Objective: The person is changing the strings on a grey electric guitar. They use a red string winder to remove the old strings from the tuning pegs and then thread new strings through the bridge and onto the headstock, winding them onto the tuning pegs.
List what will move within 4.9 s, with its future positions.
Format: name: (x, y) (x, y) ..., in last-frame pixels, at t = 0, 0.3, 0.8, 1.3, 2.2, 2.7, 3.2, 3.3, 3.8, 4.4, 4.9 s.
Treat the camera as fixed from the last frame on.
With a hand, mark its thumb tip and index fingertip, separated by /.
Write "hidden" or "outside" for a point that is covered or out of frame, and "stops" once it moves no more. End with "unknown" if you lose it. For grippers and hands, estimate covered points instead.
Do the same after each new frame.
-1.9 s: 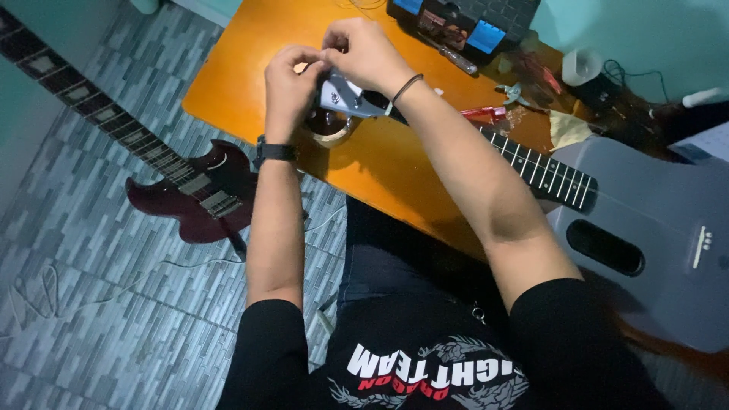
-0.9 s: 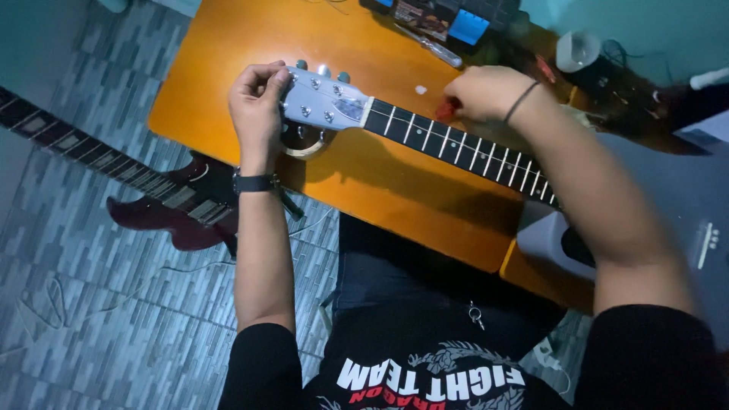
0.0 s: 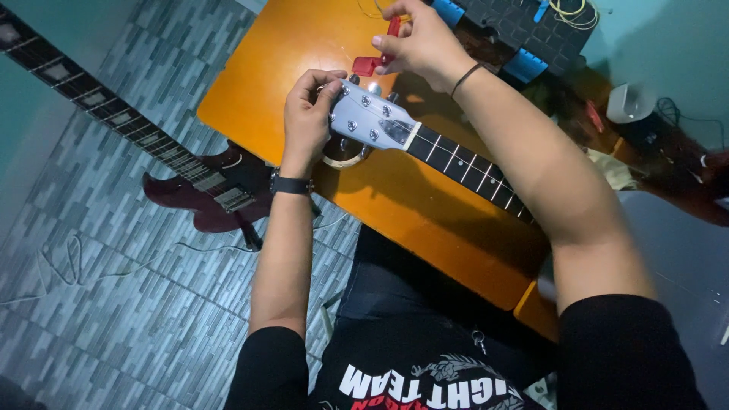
red string winder: (380, 55) (372, 56) (361, 58) (364, 63) (359, 52) (349, 65) (366, 75) (357, 70) (366, 74) stops
right hand: (378, 41)/(382, 16) (359, 45)/(371, 20) (347, 28)/(362, 31) (357, 44)/(359, 44) (358, 37)/(340, 17) (344, 46)/(339, 38) (373, 66)/(363, 53) (352, 56)/(345, 48) (375, 63)/(362, 54) (366, 60)/(357, 55) (376, 51)/(358, 50)

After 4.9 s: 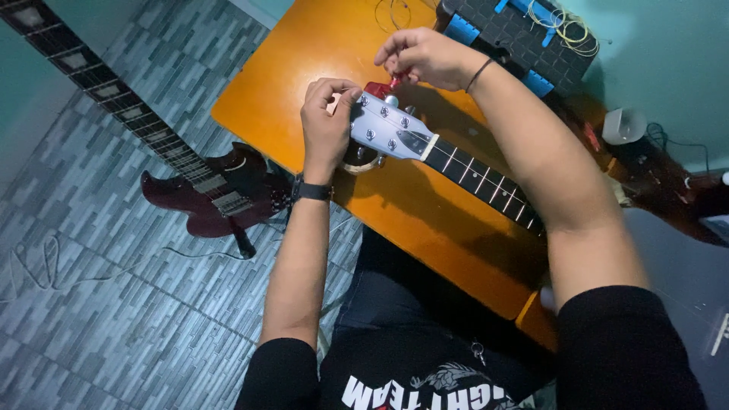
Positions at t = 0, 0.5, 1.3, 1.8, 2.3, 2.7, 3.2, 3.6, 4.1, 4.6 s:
red string winder: (387, 85) (385, 83) (381, 88) (386, 80) (364, 80) (390, 89) (363, 79) (370, 68) (373, 71) (454, 84)
left hand: (355, 88)/(356, 93) (353, 88)/(355, 94) (354, 87)/(357, 93) (355, 87)/(357, 93) (356, 89)/(358, 94) (353, 90)/(355, 97) (352, 90)/(352, 95) (422, 165)/(423, 139) (431, 171)/(448, 166) (436, 192)/(444, 179)
right hand: (394, 65)/(377, 63) (397, 64)/(376, 61) (387, 77)/(377, 76) (393, 64)/(378, 56) (363, 59)/(352, 55) (398, 71)/(385, 67) (356, 60)/(347, 57) (367, 43)/(359, 39) (373, 46)/(363, 42) (458, 58)/(448, 51)

